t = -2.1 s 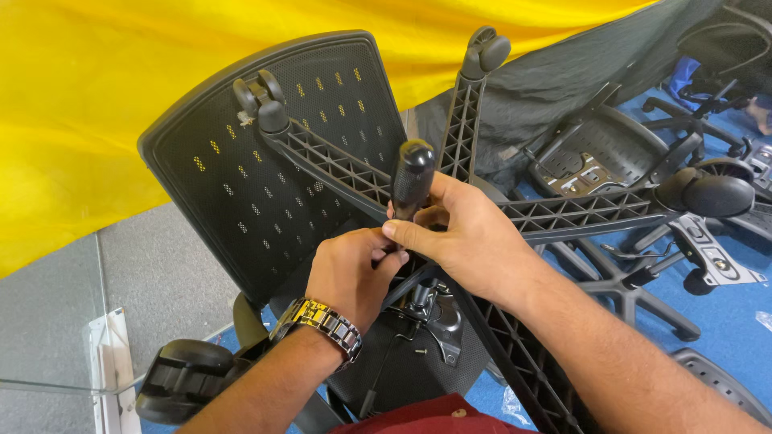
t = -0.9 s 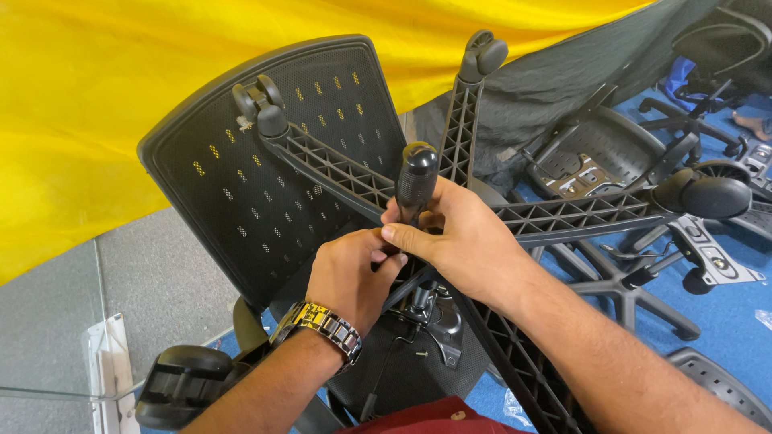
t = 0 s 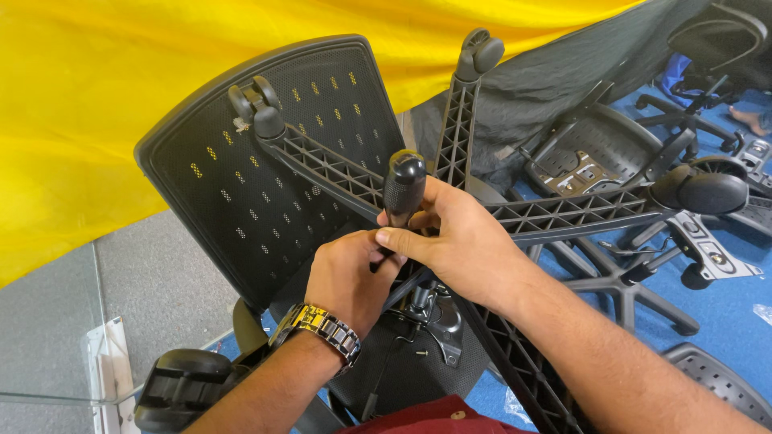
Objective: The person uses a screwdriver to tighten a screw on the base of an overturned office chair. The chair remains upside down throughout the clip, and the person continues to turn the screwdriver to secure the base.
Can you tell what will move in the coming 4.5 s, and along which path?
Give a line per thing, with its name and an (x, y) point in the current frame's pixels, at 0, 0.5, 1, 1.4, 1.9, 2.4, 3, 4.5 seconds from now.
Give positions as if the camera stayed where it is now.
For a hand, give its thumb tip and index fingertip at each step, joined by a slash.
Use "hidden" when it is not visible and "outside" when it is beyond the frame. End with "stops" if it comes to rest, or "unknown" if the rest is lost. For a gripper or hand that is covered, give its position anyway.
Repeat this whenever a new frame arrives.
black-handled screwdriver: (402, 197) (407, 197) (408, 196) (406, 194) (398, 190) (396, 196) (419, 205) (406, 197)
right hand: (386, 239)/(387, 215) (381, 235)/(386, 221) (384, 245)/(391, 225) (384, 237)/(386, 225) (382, 241)/(383, 220) (382, 246)/(384, 227) (386, 246)/(388, 241) (389, 245)/(394, 228)

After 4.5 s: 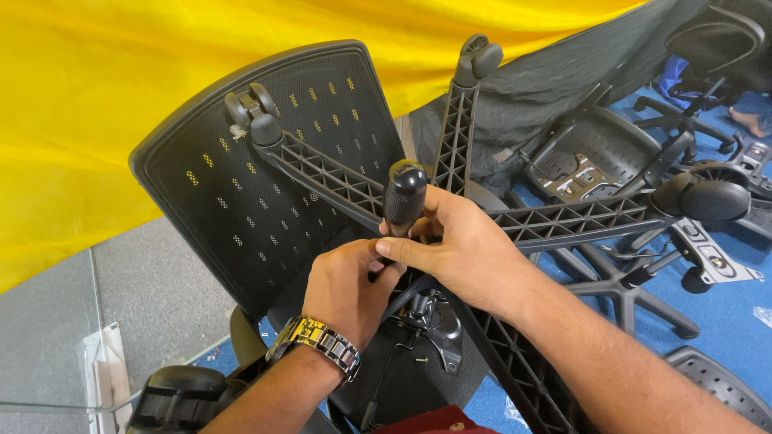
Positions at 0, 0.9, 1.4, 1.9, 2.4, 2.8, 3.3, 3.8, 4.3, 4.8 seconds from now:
right hand: (387, 251)/(392, 234) (397, 246)/(378, 224) (393, 249)/(381, 227) (391, 242)/(379, 221) (388, 249)/(383, 229) (392, 246)/(383, 228) (395, 239)/(384, 213) stops

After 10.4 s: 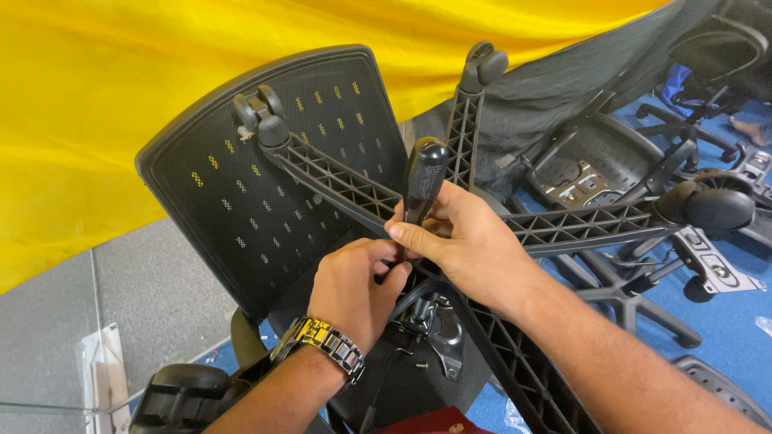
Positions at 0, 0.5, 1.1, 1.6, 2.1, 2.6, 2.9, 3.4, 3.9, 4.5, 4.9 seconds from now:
black-handled screwdriver: (422, 189) (441, 135) (429, 146) (424, 155) (417, 161) (421, 166) (410, 166) (404, 163) (408, 162) (409, 166) (404, 168)
left hand: (404, 266)/(401, 257) (426, 247)/(410, 235) (408, 232)/(397, 221) (408, 228)/(404, 216) (407, 226)/(401, 216) (406, 231)/(401, 218) (405, 225)/(400, 216) (404, 228)/(403, 213) (402, 229)/(398, 219) stops
right hand: (395, 233)/(399, 220) (412, 174)/(410, 152) (399, 179)/(401, 153) (402, 190)/(401, 166) (400, 202)/(401, 177) (397, 200)/(399, 183) (400, 203)/(394, 175) (394, 202)/(395, 183) (391, 201)/(399, 184) (394, 206)/(388, 179) (390, 208)/(390, 189)

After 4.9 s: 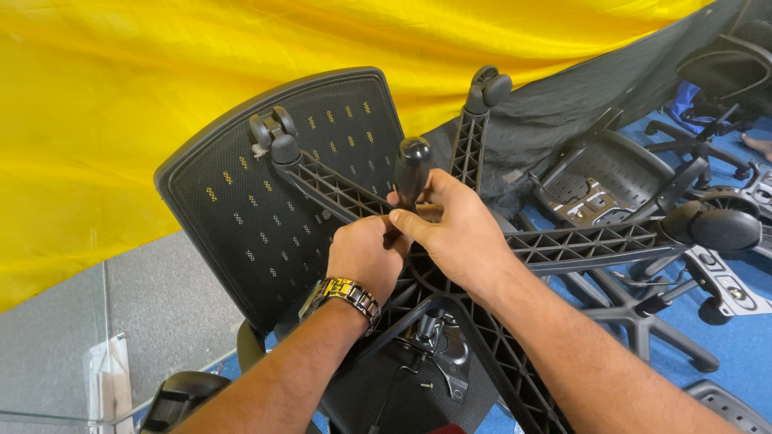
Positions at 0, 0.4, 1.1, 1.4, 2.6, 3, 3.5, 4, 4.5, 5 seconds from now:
black-handled screwdriver: (410, 177) (409, 178) (410, 176) (421, 178) (405, 183) (400, 180) (405, 174) (399, 176) (391, 180) (389, 177)

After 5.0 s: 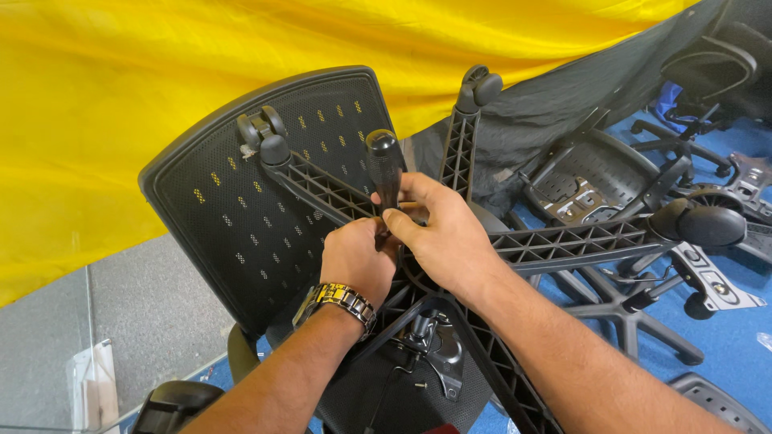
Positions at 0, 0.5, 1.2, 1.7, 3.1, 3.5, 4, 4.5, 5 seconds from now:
right hand: (383, 214)/(378, 194) (386, 210)/(380, 196) (386, 211)/(400, 204) (386, 211)/(397, 202) (384, 208)/(396, 199) (387, 206)/(381, 192) (387, 210)/(381, 196) (387, 209)/(389, 192) (383, 206)/(384, 199)

